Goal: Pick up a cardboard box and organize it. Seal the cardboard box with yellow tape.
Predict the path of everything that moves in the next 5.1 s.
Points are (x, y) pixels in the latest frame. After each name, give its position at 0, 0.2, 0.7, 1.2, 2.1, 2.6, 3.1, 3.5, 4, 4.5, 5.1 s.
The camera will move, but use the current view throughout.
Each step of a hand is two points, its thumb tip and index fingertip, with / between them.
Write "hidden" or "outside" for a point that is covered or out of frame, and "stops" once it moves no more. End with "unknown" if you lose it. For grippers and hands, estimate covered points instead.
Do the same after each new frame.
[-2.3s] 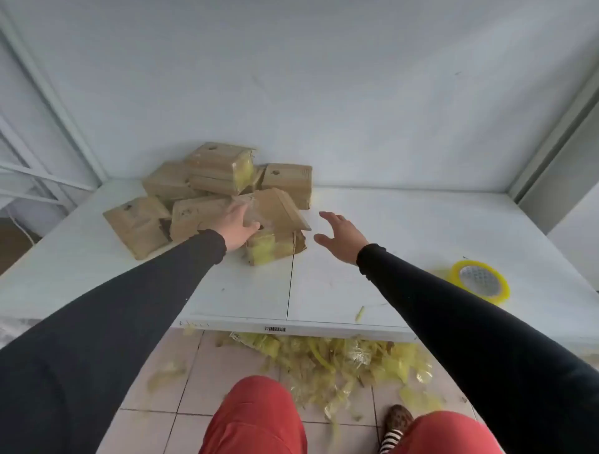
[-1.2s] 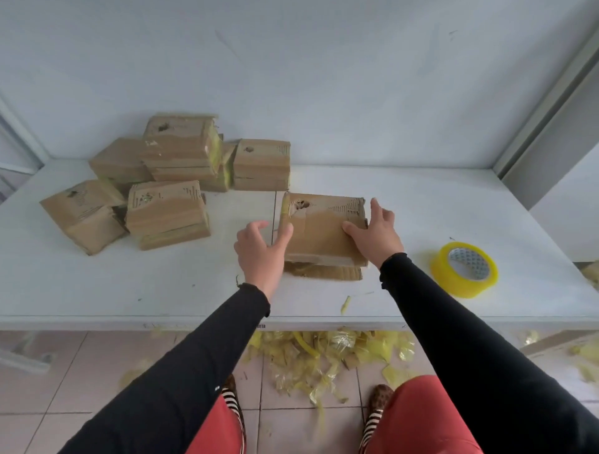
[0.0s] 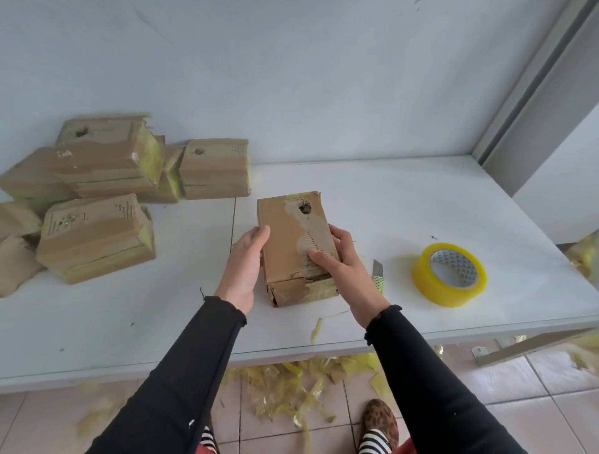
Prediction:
small worn cardboard box: (297, 248) (295, 252) (287, 265) (291, 273) (293, 274) (288, 257) stops
yellow tape roll: (449, 274) (449, 274) (449, 274) (449, 274) (449, 274) (449, 274) (449, 274) (449, 273) (426, 224) (371, 241) (348, 350)
utility knife: (378, 277) (378, 277) (378, 277) (378, 277) (378, 277) (378, 277) (373, 269) (404, 260) (463, 244) (420, 274) (386, 333)
left hand: (267, 231)/(280, 228) (272, 234)/(277, 229) (278, 228)/(262, 238) (290, 222)/(265, 214) (294, 216)/(267, 214) (292, 223)/(258, 193) (354, 246)/(352, 222) (406, 268)/(402, 261) (436, 203)/(424, 176) (371, 180)/(368, 192) (312, 159)/(309, 169)
right hand: (312, 252)/(321, 228) (319, 243)/(319, 232) (315, 236)/(313, 245) (310, 233)/(307, 214) (302, 240)/(306, 220) (312, 218)/(311, 222) (382, 283)/(378, 266) (432, 297)/(439, 283) (427, 248)/(424, 246) (370, 299)/(368, 257) (358, 324)/(339, 335)

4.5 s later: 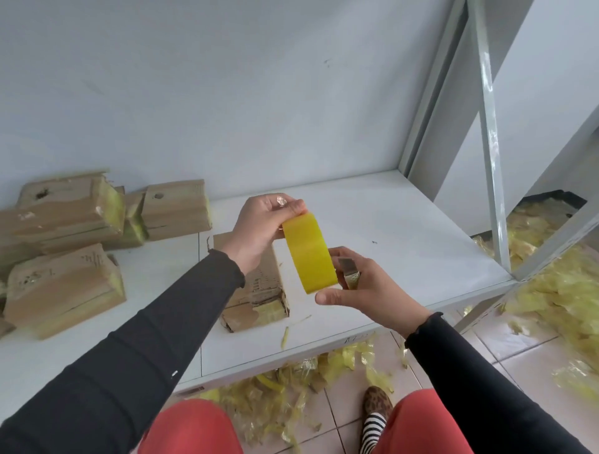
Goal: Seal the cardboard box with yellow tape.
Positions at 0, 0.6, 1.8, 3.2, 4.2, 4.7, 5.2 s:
small worn cardboard box: (255, 283) (255, 283) (252, 276) (252, 244) stops
yellow tape roll: (310, 252) (301, 338) (275, 345) (262, 299) (276, 322) stops
utility knife: (349, 271) (325, 323) (282, 306) (276, 298) (303, 284) (267, 262) (287, 252)
left hand: (304, 205)/(303, 215) (258, 193)/(258, 201) (258, 227)/(258, 232) (281, 227)/(256, 206) (272, 284)/(274, 295) (270, 283)/(269, 285) (269, 286)/(268, 290)
right hand: (314, 297)/(310, 265) (304, 315)/(295, 331) (260, 309)/(279, 334) (263, 292)/(274, 311) (290, 283)/(291, 301) (289, 275)/(286, 274) (287, 256)/(290, 250)

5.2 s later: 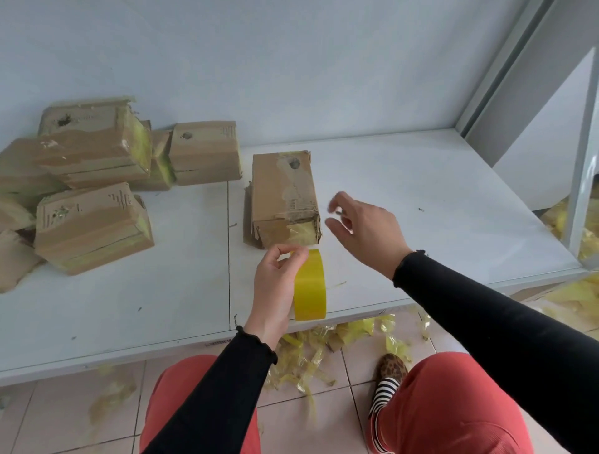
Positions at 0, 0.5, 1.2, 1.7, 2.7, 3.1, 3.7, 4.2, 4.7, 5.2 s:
small worn cardboard box: (285, 198) (281, 198) (287, 198) (287, 198) hidden hidden (290, 198) (296, 197) (290, 197) (310, 194)
yellow tape roll: (309, 285) (300, 288) (299, 297) (318, 289) (313, 252) (314, 252) (314, 250) (322, 271) stops
utility knife: (339, 212) (337, 247) (333, 304) (346, 281) (327, 240) (329, 239) (331, 246) (343, 255) (344, 260) (348, 259)
left hand: (308, 246)/(306, 250) (305, 250)/(303, 252) (294, 247)/(288, 258) (281, 124)/(273, 128) unknown
right hand: (329, 216)/(333, 210) (296, 223)/(309, 209) (306, 306)/(292, 295) (326, 270)/(320, 293) (317, 231)/(315, 251) (316, 232)/(314, 250) (320, 232)/(312, 247) (326, 249)/(321, 270) (328, 249)/(340, 272) (331, 245)/(334, 266)

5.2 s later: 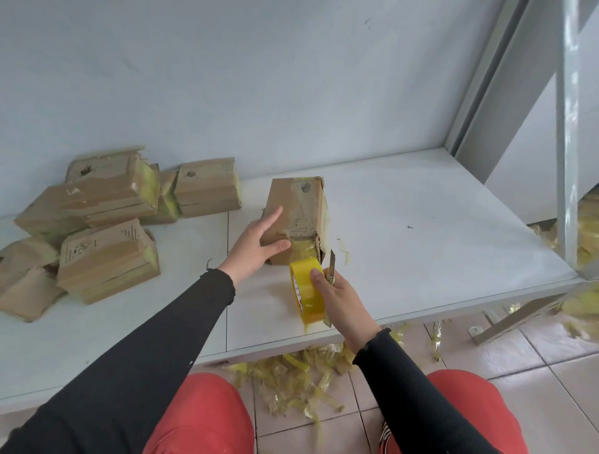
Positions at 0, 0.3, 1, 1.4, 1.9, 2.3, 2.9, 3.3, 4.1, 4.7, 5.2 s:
small worn cardboard box: (296, 220) (297, 218) (283, 223) (280, 222) (286, 218) (280, 235) (279, 245) (289, 246) (290, 217) stops
yellow tape roll: (308, 290) (318, 272) (307, 167) (311, 187) (320, 250) (311, 206) (282, 200) (320, 312) (302, 273) (295, 301) (295, 301)
utility knife: (330, 279) (342, 266) (340, 156) (348, 187) (345, 244) (355, 212) (305, 205) (333, 284) (325, 279) (323, 292) (312, 251)
left hand: (290, 242)/(280, 206) (288, 214)/(282, 198) (293, 186)/(276, 153) (295, 210)/(291, 174) (292, 221)/(298, 172) (281, 197)/(287, 201) (275, 216)/(288, 214) (283, 215)/(294, 195) (334, 228)/(319, 191) (298, 253)/(291, 257) (295, 264)/(297, 270)
right hand: (314, 266)/(317, 286) (323, 250)/(322, 271) (317, 135)/(309, 156) (328, 169)/(310, 181) (326, 224)/(319, 244) (331, 207)/(312, 198) (292, 204)/(288, 211) (321, 270)/(324, 293) (308, 272)/(300, 264) (308, 279)/(298, 288) (320, 247)/(327, 248)

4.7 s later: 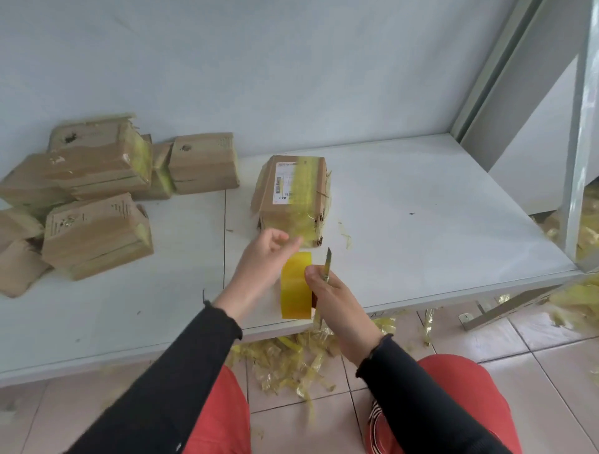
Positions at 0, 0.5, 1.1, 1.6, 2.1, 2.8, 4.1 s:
small worn cardboard box: (293, 200) (293, 200) (293, 200) (293, 200) (293, 200) (293, 200) (292, 228)
yellow tape roll: (297, 285) (296, 284) (288, 286) (282, 303) (314, 297) (397, 259) (396, 256)
utility knife: (326, 276) (313, 233) (336, 214) (313, 207) (334, 240) (411, 233) hidden
left hand: (301, 235)/(292, 239) (297, 247)/(299, 253) (298, 245)/(296, 253) (299, 270)/(304, 271) (333, 265)/(337, 263) (391, 288)/(401, 265) (332, 242)/(326, 211)
right hand: (311, 262)/(299, 271) (325, 229)/(331, 231) (345, 220)/(343, 219) (329, 216)/(310, 204) (336, 242)/(341, 250) (429, 241)/(416, 238) (352, 210)/(332, 200)

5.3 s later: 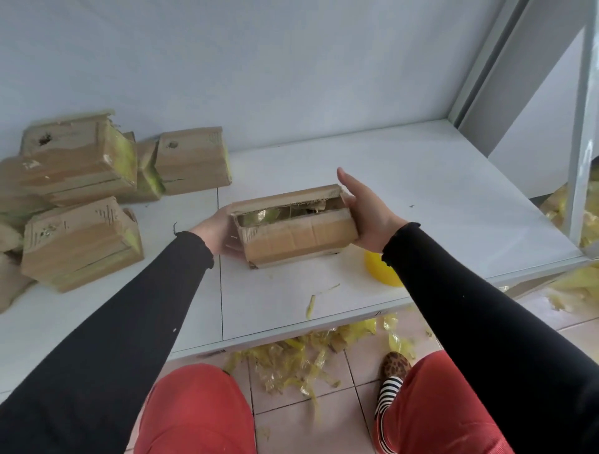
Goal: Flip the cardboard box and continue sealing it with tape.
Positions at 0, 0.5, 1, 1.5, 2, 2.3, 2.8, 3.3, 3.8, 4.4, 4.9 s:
yellow tape roll: (382, 268) (382, 268) (382, 268) (382, 268) (382, 268) (382, 268) (382, 268) (382, 268) (382, 268) (382, 268) (405, 258)
utility knife: hidden (431, 249) (431, 249) (431, 249) (431, 249) (431, 249) (431, 249) (431, 249) (431, 249) (427, 241) (424, 236)
left hand: (259, 210)/(265, 219) (268, 219)/(231, 209) (274, 201)/(249, 182) (263, 209)/(255, 192) (286, 223)/(259, 194) (307, 230)/(268, 195) (287, 222)/(266, 191) (284, 220)/(260, 191) (275, 219)/(260, 200) (286, 219)/(260, 188) (399, 271)/(407, 245)
right hand: (337, 174)/(312, 199) (327, 186)/(314, 203) (306, 209)/(305, 183) (309, 212)/(312, 187) (310, 210)/(312, 192) (311, 211)/(309, 196) (310, 210)/(311, 196) (301, 213)/(309, 196) (307, 215)/(310, 196) (345, 206)/(344, 196) (429, 241)/(424, 230)

